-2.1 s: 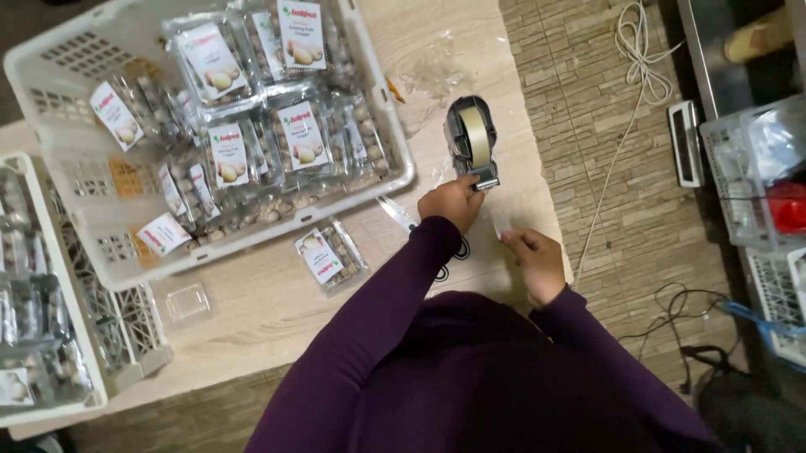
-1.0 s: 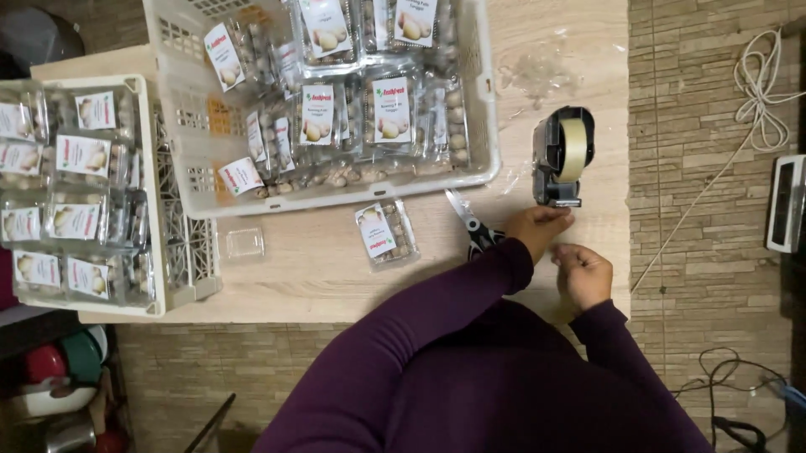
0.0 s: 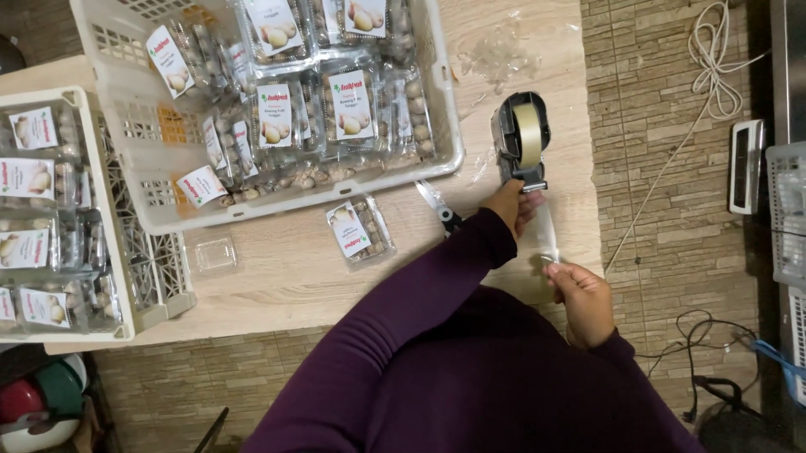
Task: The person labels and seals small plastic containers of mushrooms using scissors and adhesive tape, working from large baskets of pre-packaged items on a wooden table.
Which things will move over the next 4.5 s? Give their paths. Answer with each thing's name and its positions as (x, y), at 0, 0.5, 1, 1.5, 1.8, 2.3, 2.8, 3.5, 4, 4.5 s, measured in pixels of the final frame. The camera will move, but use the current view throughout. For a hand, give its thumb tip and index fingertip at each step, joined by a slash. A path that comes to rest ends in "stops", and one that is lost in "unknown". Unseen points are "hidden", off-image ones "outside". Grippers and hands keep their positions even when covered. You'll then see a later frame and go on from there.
small labelled clear plastic container: (360, 230) (360, 230) (360, 230) (360, 230) (372, 256) stops
strip of clear tape: (545, 229) (534, 234) (492, 246) (380, 241) (374, 259) (368, 237) (374, 227) stops
left hand: (523, 179)/(534, 194) (541, 197)/(534, 201) (487, 218)/(489, 206) (357, 235)/(353, 235) (348, 253)/(338, 247) (338, 242)/(335, 236) (347, 225)/(346, 217) (346, 231)/(346, 224) (347, 232)/(348, 225) (343, 237)/(341, 232)
right hand: (549, 267)/(545, 265) (541, 262)/(537, 260) (504, 268)/(506, 262) (403, 267)/(403, 260) (400, 272)/(406, 266) (404, 244)/(403, 242) (404, 225)/(402, 223) (407, 225)/(406, 226) stops

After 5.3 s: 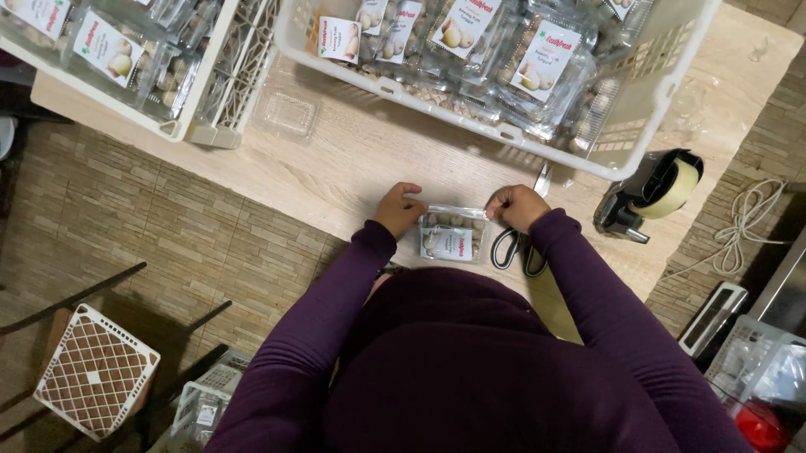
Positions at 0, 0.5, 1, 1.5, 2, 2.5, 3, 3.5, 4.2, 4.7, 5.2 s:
small labelled clear plastic container: (452, 235) (464, 242) (463, 243) (456, 259) (449, 260) (448, 263) (448, 264) (461, 265) (465, 266) (461, 269) (459, 270)
strip of clear tape: (455, 209) (479, 219) (471, 219) (465, 239) (454, 241) (450, 245) (447, 244) (448, 240) (458, 244) (447, 245) (442, 250)
left hand: (424, 207)/(419, 192) (469, 229)/(471, 216) (466, 231)/(469, 213) (466, 255)/(466, 233) (434, 238)/(440, 234) (427, 243)/(428, 240) (421, 242)/(418, 243) (435, 226)/(437, 239) (432, 242)/(432, 242) (428, 244)/(427, 246) (416, 249)/(412, 256)
right hand: (493, 217)/(487, 216) (496, 216)/(488, 211) (484, 220)/(476, 216) (481, 238)/(476, 237) (473, 240)/(469, 235) (471, 242)/(470, 237) (476, 242)/(475, 242) (460, 241)/(462, 242) (480, 245)/(486, 246) (462, 243)/(466, 246) (464, 246)/(470, 250)

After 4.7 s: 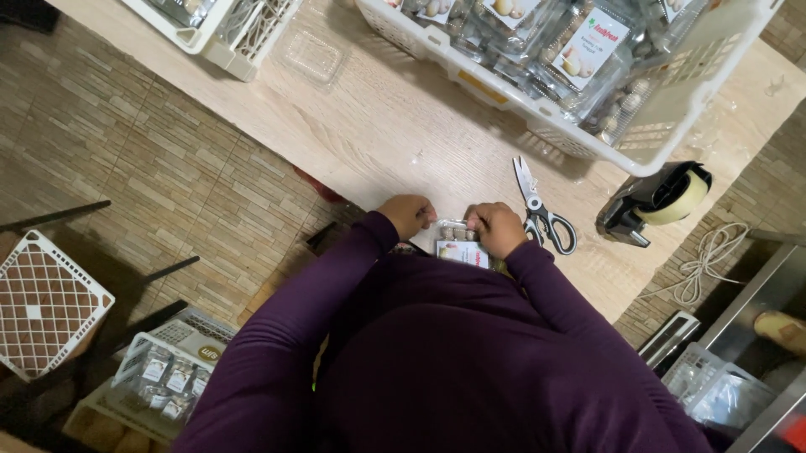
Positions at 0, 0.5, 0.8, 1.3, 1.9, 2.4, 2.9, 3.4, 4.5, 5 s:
small labelled clear plastic container: (462, 245) (459, 247) (461, 248) (462, 248) (473, 250) (470, 249) (466, 249) (470, 241) (476, 226) (477, 227)
strip of clear tape: (451, 221) (445, 224) (452, 221) (461, 221) (464, 220) (457, 220) (451, 221) (421, 208) hidden hidden
left hand: (432, 216)/(430, 220) (422, 217)/(416, 225) (427, 206)/(423, 209) (453, 221)/(449, 218) (454, 221)/(456, 216) (448, 212)/(444, 218) (443, 208)/(435, 210) (396, 175)/(398, 181) (430, 192)/(449, 180) (443, 202)/(446, 199)
right hand: (466, 221)/(469, 225) (467, 225)/(472, 230) (467, 224)/(470, 228) (468, 223)/(471, 228) (470, 222)/(470, 225) (470, 225)/(468, 226) (466, 227)/(466, 229) (489, 217)/(486, 217) (504, 203)/(501, 205) (505, 194)/(499, 194)

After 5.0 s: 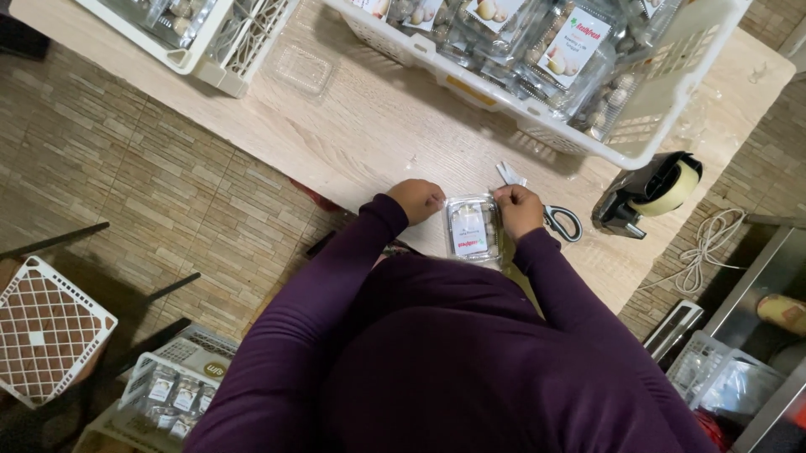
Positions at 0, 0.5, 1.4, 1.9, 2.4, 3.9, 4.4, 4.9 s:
small labelled clear plastic container: (474, 228) (469, 228) (471, 236) (472, 237) (472, 234) (448, 234) (434, 203) (433, 211)
left hand: (439, 205)/(442, 202) (437, 199)/(440, 201) (454, 204)/(453, 205) (451, 202)/(452, 200) (445, 202)/(436, 212) (431, 208)/(433, 210) (405, 173)/(398, 154) (450, 167)/(449, 161)
right hand: (500, 194)/(494, 195) (451, 197)/(449, 197) (460, 203)/(463, 210) (462, 202)/(463, 209) (468, 202)/(462, 207) (518, 173)/(519, 174) (620, 251)/(608, 245) (617, 289)/(617, 286)

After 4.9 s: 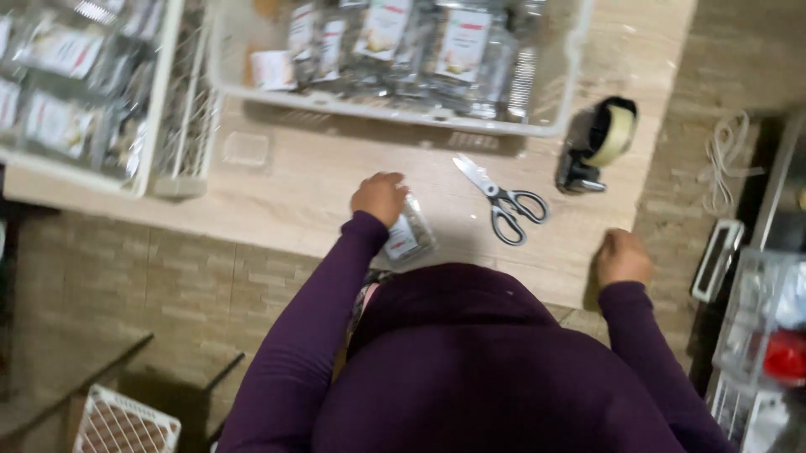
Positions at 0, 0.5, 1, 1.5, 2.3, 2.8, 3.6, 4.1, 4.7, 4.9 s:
small labelled clear plastic container: (405, 230) (404, 228) (406, 226) (418, 229) (418, 233) (419, 238) (424, 241) (408, 215) (404, 202) (397, 201)
black and white scissors: (497, 198) (497, 198) (497, 198) (465, 215) (466, 217) (471, 223) (474, 219) (521, 200) (528, 205) (528, 205)
left hand: (404, 186)/(403, 180) (394, 186)/(389, 175) (388, 201)/(374, 205) (410, 202)/(404, 200) (417, 206)/(417, 203) (421, 213)/(422, 210) (427, 217)/(429, 214) (358, 172)/(360, 161) (453, 221)/(443, 190) (432, 234)/(441, 219)
right hand: (613, 242)/(612, 238) (574, 236)/(577, 237) (504, 230)/(515, 195) (473, 236)/(465, 211) (470, 235)/(465, 217) (472, 239)/(466, 224) (474, 234)/(470, 220) (541, 224)/(531, 200) (538, 168)/(536, 164) (606, 178)/(628, 174)

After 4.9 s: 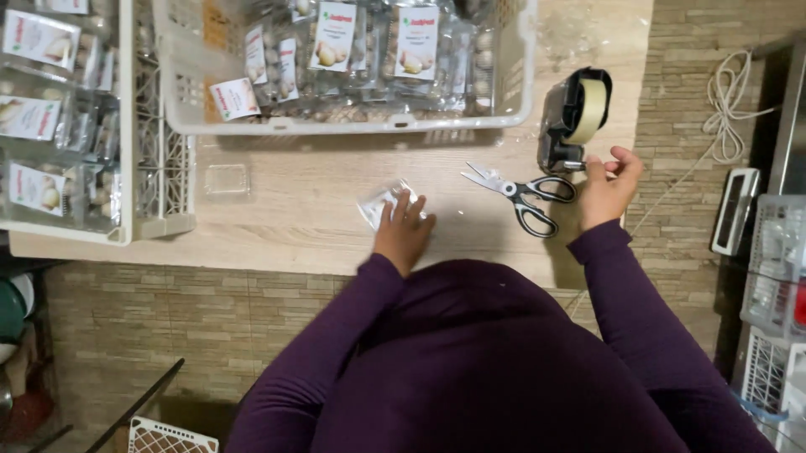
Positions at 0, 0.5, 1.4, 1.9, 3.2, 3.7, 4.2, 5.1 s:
small labelled clear plastic container: (387, 206) (359, 186) (359, 186) (359, 186) (359, 186) (359, 188) (347, 193) (347, 193)
strip of clear tape: hidden hidden (575, 196) (560, 207) (372, 219) (356, 208) (349, 171) (354, 157)
left hand: (425, 235)/(432, 218) (448, 247)/(451, 236) (566, 165)/(566, 153) (573, 178)/(567, 177) (354, 211)/(343, 201) (334, 192)/(333, 193) (320, 174)/(319, 173) (326, 159)/(328, 154)
right hand: (595, 156)/(617, 149) (564, 153)/(569, 160) (582, 221)/(577, 226) (559, 225)/(556, 225) (393, 230)/(400, 227) (371, 219)/(381, 216) (376, 188)/(384, 158) (379, 162)/(382, 159)

